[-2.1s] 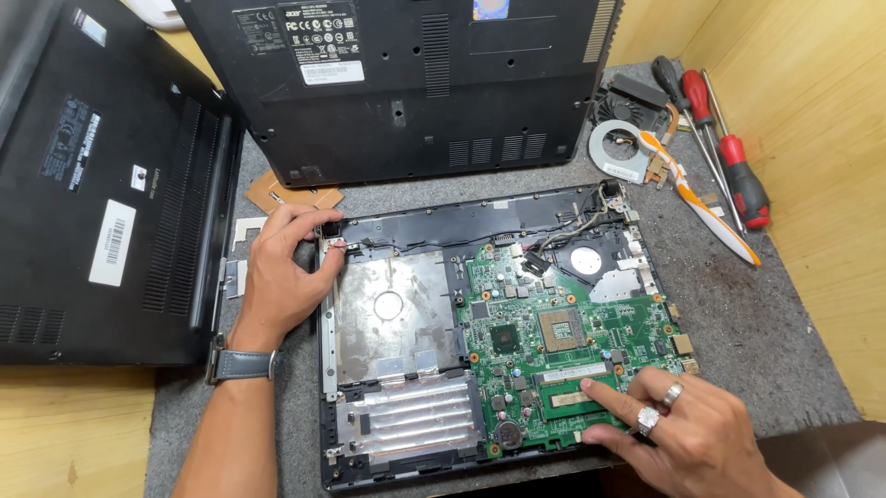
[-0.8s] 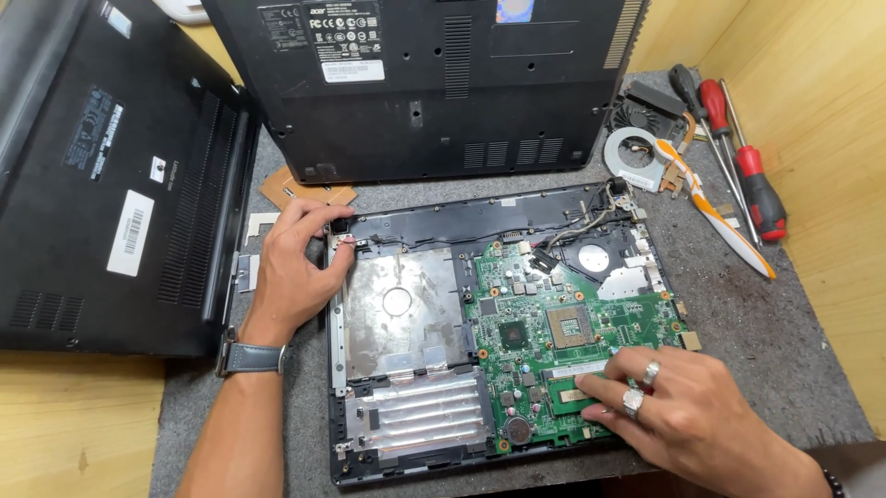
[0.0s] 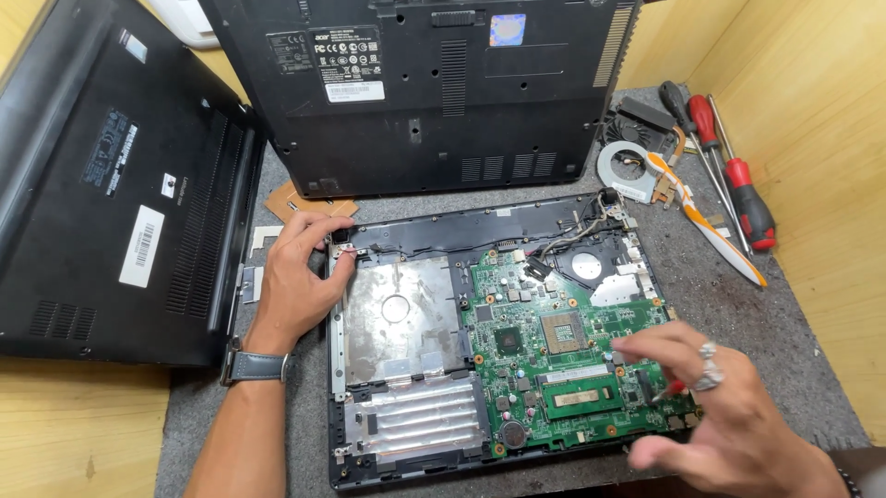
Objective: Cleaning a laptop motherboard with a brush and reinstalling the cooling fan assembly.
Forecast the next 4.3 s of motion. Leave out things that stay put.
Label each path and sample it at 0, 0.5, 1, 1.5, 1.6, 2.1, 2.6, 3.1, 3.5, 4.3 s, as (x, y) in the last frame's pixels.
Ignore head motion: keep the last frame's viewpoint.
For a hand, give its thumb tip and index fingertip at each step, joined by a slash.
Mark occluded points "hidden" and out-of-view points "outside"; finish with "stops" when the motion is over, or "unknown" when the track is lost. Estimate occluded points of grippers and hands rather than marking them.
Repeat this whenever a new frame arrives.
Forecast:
orange and white toothbrush: (703, 221) (703, 221) (703, 221) (703, 221) (703, 221) (680, 199) (556, 321) (544, 322) (577, 295) (610, 234)
right hand: (634, 457)/(621, 351) (686, 426)/(701, 401) (635, 394)/(650, 384) (670, 353)/(699, 386) (685, 348)/(662, 321) (691, 219)/(690, 207) (585, 291)/(578, 298) (554, 306)/(550, 312) (588, 278)/(588, 277) (611, 235)/(613, 237)

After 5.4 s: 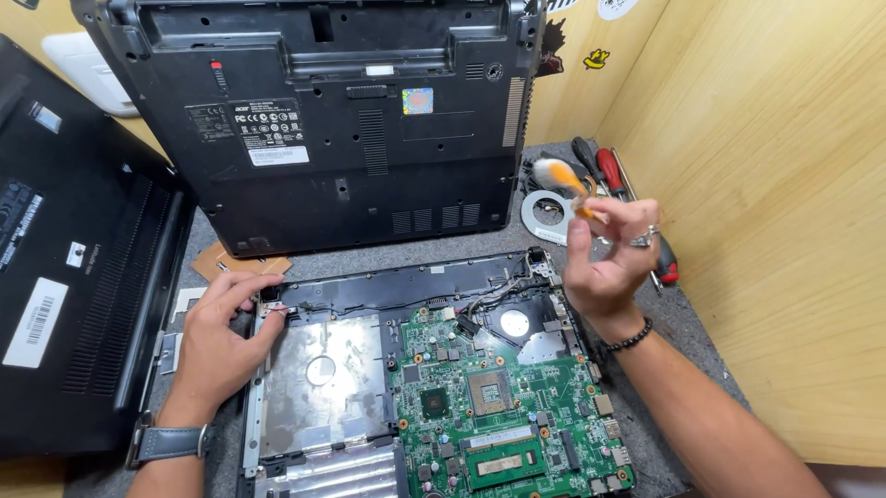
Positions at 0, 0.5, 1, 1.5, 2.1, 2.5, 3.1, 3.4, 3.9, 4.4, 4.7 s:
orange and white toothbrush: (581, 198) (485, 273) (552, 338) (546, 339) (538, 328) (513, 354) (577, 334) (603, 313) (599, 341) (604, 253) (608, 199)
right hand: (583, 217)/(589, 205) (490, 261)/(495, 259) (549, 342)/(585, 315) (543, 334)/(578, 309) (541, 326)/(563, 304) (513, 349)/(532, 324) (577, 340)/(595, 311) (609, 310)/(630, 296) (603, 340)/(614, 319) (609, 256)/(630, 238) (634, 210)/(633, 207)

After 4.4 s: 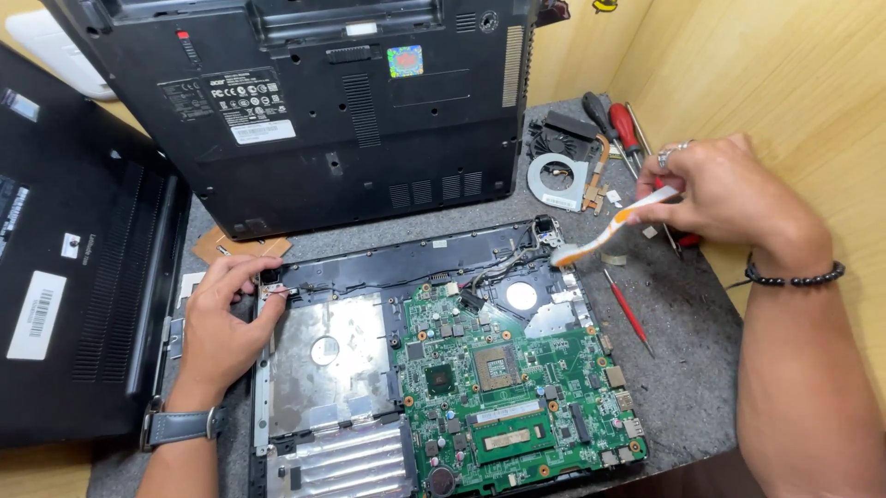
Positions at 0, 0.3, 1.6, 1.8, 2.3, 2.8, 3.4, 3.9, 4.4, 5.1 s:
orange and white toothbrush: (620, 219) (625, 160) (596, 170) stops
right hand: (626, 222)/(649, 201) (654, 170)/(653, 167) (650, 248)/(658, 245) (637, 248)/(650, 241) (661, 296)/(646, 273) (676, 278)/(668, 259) (659, 274)/(639, 254) (567, 291)/(561, 298) (512, 306)/(504, 308) (511, 332)/(513, 333)

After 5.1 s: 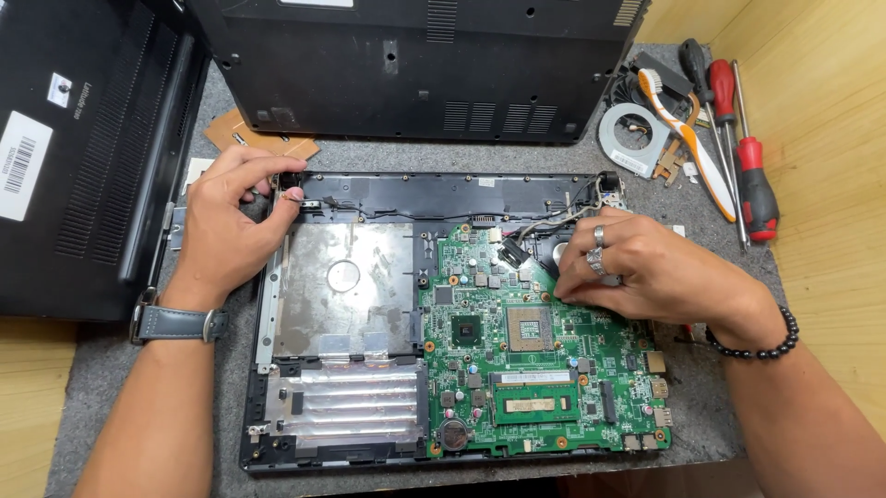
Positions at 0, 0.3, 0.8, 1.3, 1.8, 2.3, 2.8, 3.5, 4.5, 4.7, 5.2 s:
right hand: (559, 301)/(559, 302) (557, 306)/(547, 302) (615, 278)/(621, 268) (725, 369)/(728, 361) (657, 365)/(651, 362) (448, 342)/(461, 343) (444, 340)/(457, 328) (436, 338)/(440, 333) (556, 298)/(551, 289) (714, 300)/(707, 294) (679, 382)/(673, 369)

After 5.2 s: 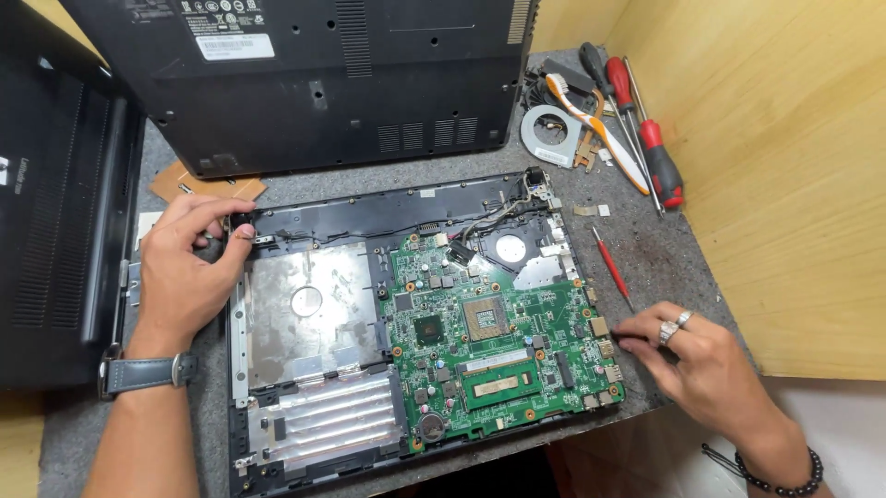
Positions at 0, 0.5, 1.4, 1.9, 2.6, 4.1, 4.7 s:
right hand: (624, 345)/(617, 335) (616, 339)/(613, 339) (548, 356)/(556, 351) (555, 333)/(558, 334) (547, 360)/(538, 351) (537, 378)/(540, 369) (533, 375)/(535, 367)

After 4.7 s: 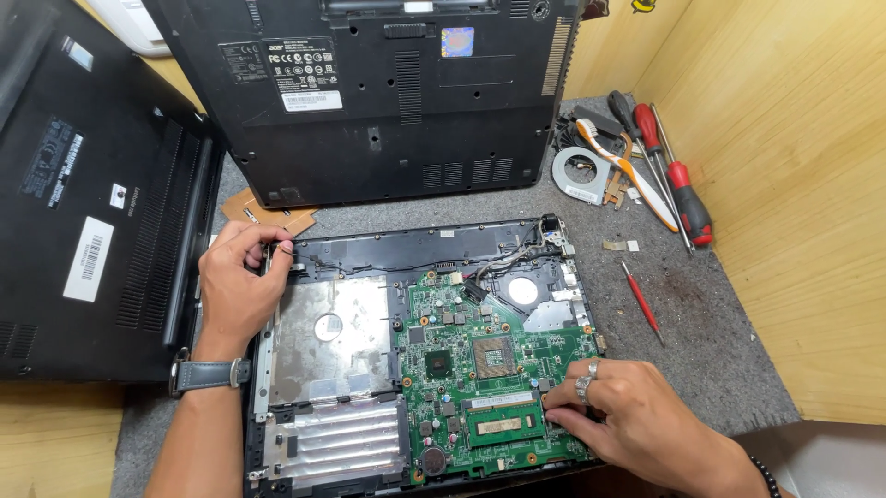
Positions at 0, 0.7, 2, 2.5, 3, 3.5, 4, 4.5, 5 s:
cooling fan and copper heatsink assembly: (581, 173) (581, 173) (581, 173) (581, 173) (581, 173) (586, 173) (606, 160) (592, 168) (588, 197)
left hand: (284, 244)/(291, 242) (291, 252)/(295, 249) (288, 248)/(297, 248) (288, 248)/(297, 250) (293, 249)/(297, 245) (287, 245)/(295, 244) (268, 232)/(293, 241) (274, 232)/(292, 242) (263, 229)/(291, 240)
right hand: (544, 413)/(547, 406) (575, 393)/(578, 400) (563, 417)/(548, 392) (593, 333)/(610, 351) (563, 197)/(560, 167) (580, 204)/(592, 176) (597, 183)/(611, 172) (578, 201)/(598, 182) (575, 246)/(598, 212)

